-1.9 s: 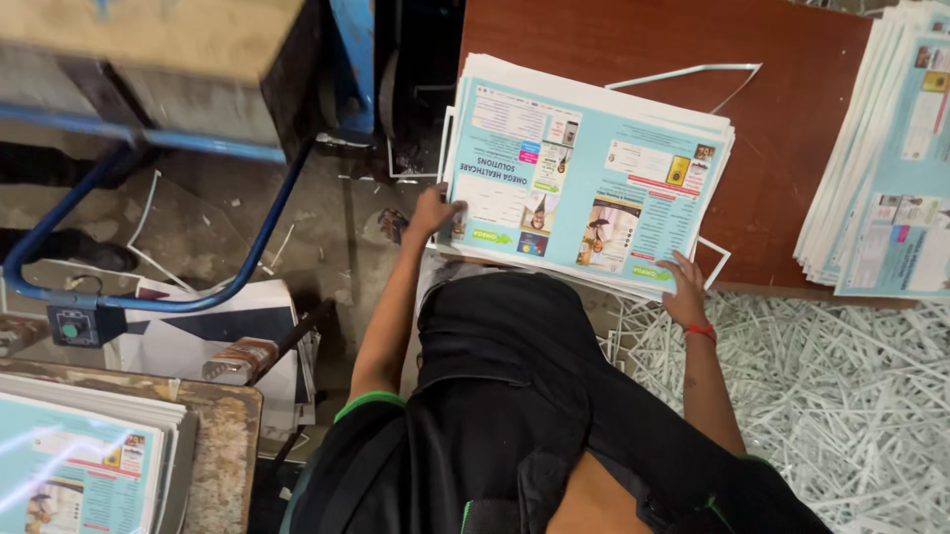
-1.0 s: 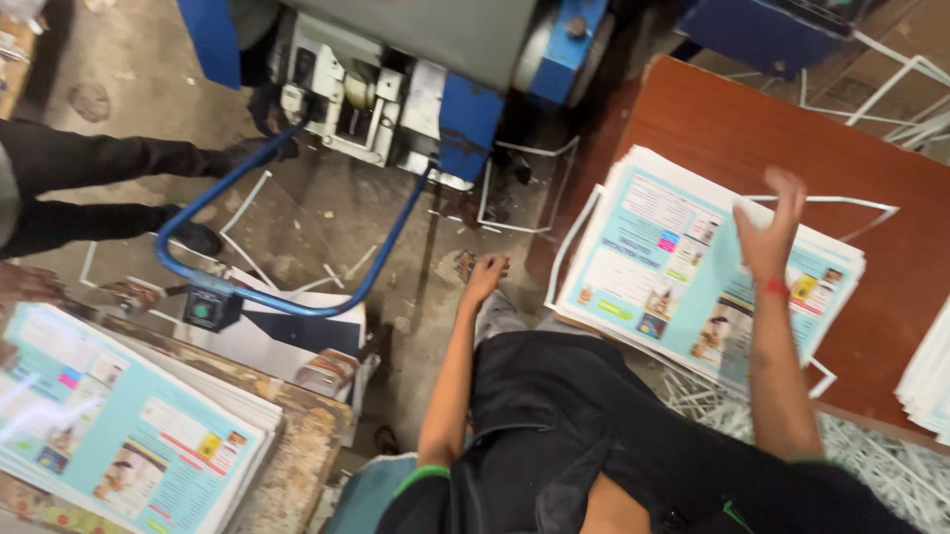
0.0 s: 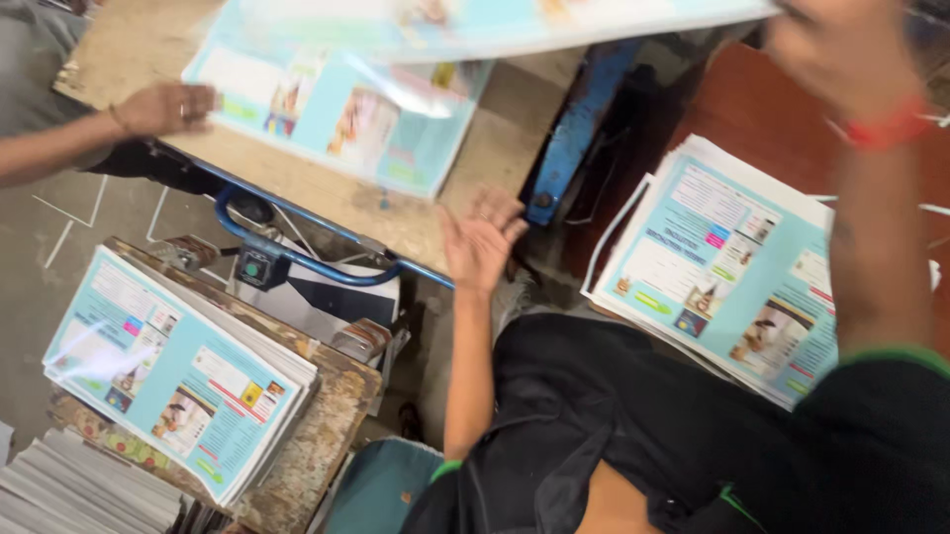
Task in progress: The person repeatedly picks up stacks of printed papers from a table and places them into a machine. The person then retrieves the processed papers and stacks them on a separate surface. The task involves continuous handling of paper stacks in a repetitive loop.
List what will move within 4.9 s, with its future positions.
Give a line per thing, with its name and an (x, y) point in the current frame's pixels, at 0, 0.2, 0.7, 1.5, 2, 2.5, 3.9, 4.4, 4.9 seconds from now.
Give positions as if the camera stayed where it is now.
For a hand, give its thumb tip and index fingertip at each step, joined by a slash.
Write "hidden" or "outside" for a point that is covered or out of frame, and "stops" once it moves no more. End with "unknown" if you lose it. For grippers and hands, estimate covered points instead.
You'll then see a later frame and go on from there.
light blue printed sheet: hidden (781, 176) (778, 282) (763, 294) (763, 294) (763, 294) hidden hidden hidden
light blue printed sheet: (338, 92) (338, 92) hidden hidden outside (464, 13) (736, 284) stops
light blue printed sheet: (175, 371) (175, 371) (175, 371) (175, 371) (175, 371) (175, 371) hidden outside (549, 36)
left hand: (443, 209)/(489, 188) (461, 218)/(513, 187) (626, 235)/(607, 223) (563, 248)/(565, 247) (530, 241)/(548, 239) (428, 193)/(474, 156) (587, 260)/(588, 262) (526, 252)/(539, 250) (458, 198)/(499, 169)

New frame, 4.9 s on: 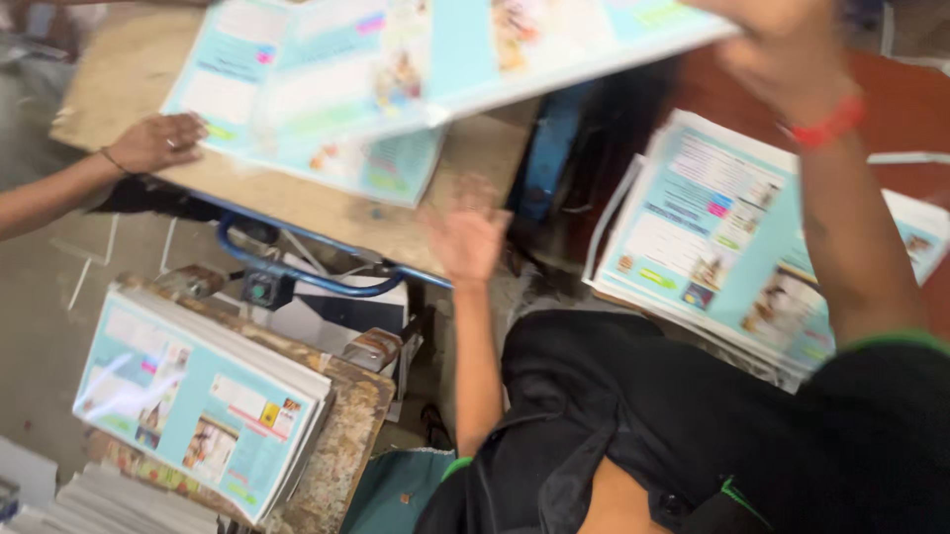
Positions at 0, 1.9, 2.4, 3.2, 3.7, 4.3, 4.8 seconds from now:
light blue printed sheet: (475, 52) (675, 239) (675, 239) hidden hidden hidden hidden
light blue printed sheet: (312, 148) outside (532, 58) (807, 258) (707, 252) stops
light blue printed sheet: (196, 400) (196, 400) (196, 400) hidden hidden outside (448, 40)
left hand: (429, 211)/(466, 179) (511, 257)/(530, 251) (441, 208)/(484, 180) (665, 229)/(612, 197) (545, 239)/(550, 242) (485, 253)/(501, 250) (424, 215)/(470, 189)
right hand: (798, 77)/(762, 45) outside (838, 46)/(793, 22) (842, 311)/(907, 328) (825, 270)/(868, 251) outside (697, 33)/(655, 21)

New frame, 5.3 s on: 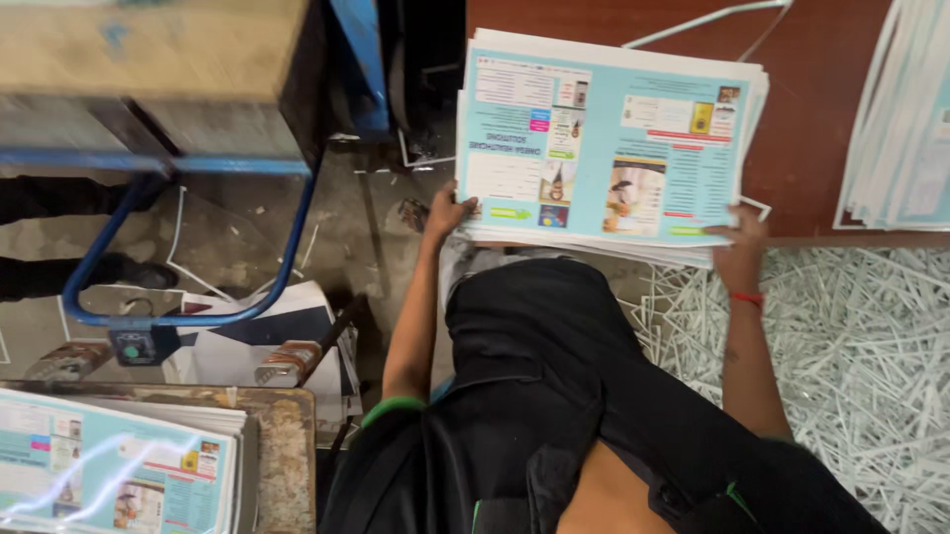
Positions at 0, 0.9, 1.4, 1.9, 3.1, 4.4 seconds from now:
light blue printed sheet: (601, 148) (531, 162) (531, 162) (531, 162) hidden hidden
light blue printed sheet: hidden hidden hidden hidden (595, 160) (527, 146)
left hand: (478, 195)/(474, 184) (401, 218)/(388, 213) (390, 236)/(395, 223) (313, 193)/(345, 164) (464, 176)/(450, 169) (261, 170)/(295, 144)
right hand: (713, 244)/(700, 228) (631, 142)/(650, 114) unknown

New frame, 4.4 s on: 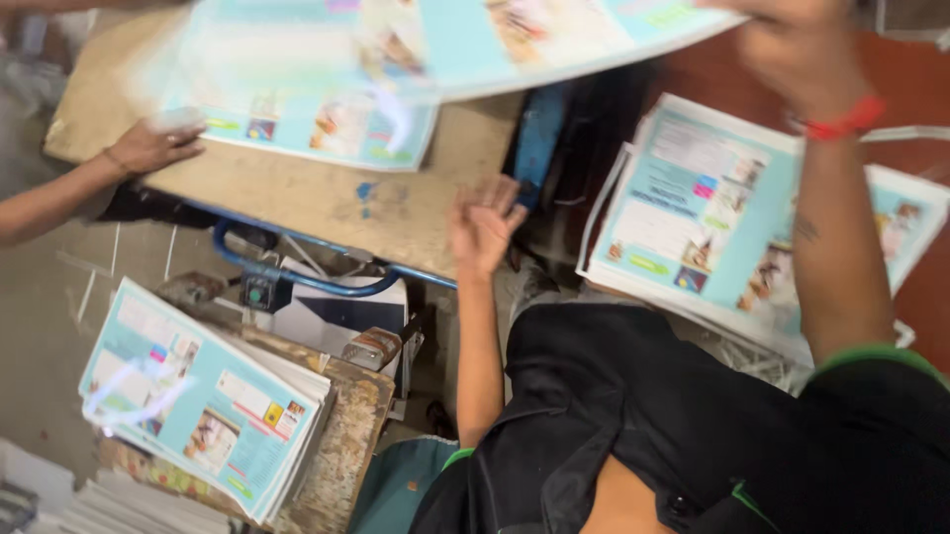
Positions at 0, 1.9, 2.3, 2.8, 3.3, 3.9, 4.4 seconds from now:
light blue printed sheet: (304, 126) outside outside (783, 223) (750, 240) (714, 234) (714, 234)
light blue printed sheet: (200, 398) (200, 398) (200, 398) (200, 398) hidden hidden outside
left hand: (460, 192)/(497, 173) (533, 240)/(552, 224) (455, 214)/(496, 187) (636, 192)/(637, 189) (637, 195)/(591, 186) (558, 222)/(560, 219) (499, 235)/(518, 226)

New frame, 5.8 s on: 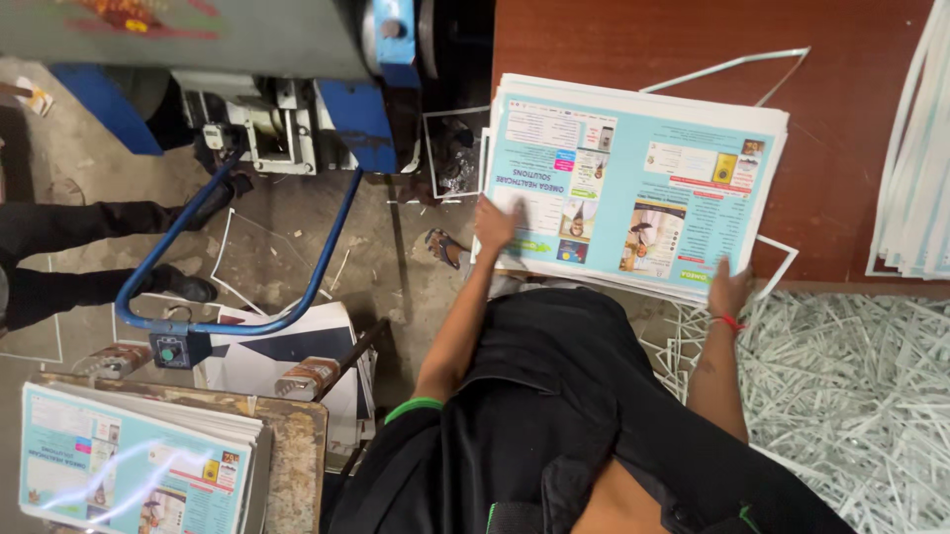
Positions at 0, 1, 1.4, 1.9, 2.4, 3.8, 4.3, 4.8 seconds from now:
light blue printed sheet: (623, 193) (451, 173) (451, 173) (451, 173) hidden hidden hidden hidden
light blue printed sheet: hidden outside (71, 25) (534, 122) (606, 192) (472, 174) (472, 174) hidden
light blue printed sheet: (134, 467) (134, 467) (134, 467) (134, 467) hidden hidden (494, 88) (633, 177)
left hand: (519, 196)/(476, 192) (391, 225)/(406, 218) (336, 195)/(368, 182) (418, 195)/(423, 179) (496, 185)/(478, 189) (325, 188)/(354, 177) (432, 175)/(452, 170) (533, 170)/(482, 156)
right hand: (725, 246)/(753, 246) outside (283, 14)/(276, 1) (703, 207)/(683, 193) (728, 229)/(767, 227) unknown

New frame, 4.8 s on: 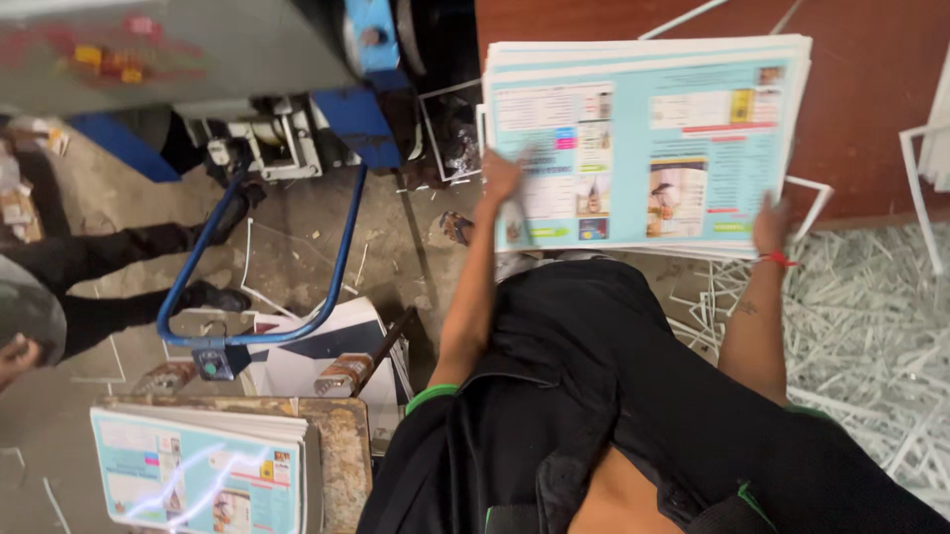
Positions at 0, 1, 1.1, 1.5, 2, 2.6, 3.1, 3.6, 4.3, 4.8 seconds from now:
light blue printed sheet: (638, 156) (295, 195) (295, 195) (295, 195) (295, 195) hidden hidden hidden hidden hidden
light blue printed sheet: hidden hidden hidden (160, 73) (620, 94) (633, 159) (602, 198) (602, 198) (602, 198) hidden
light blue printed sheet: (196, 475) (196, 475) (196, 475) (196, 475) (196, 475) hidden hidden (233, 24) (494, 58) (626, 160)
left hand: (534, 155)/(480, 147) (399, 254)/(413, 246) (377, 246)/(388, 233) (316, 209)/(329, 191) (445, 206)/(446, 184) (527, 180)/(479, 166) (459, 208)/(460, 203) (403, 227)/(417, 220) (298, 228)/(330, 177) (479, 185)/(465, 182)

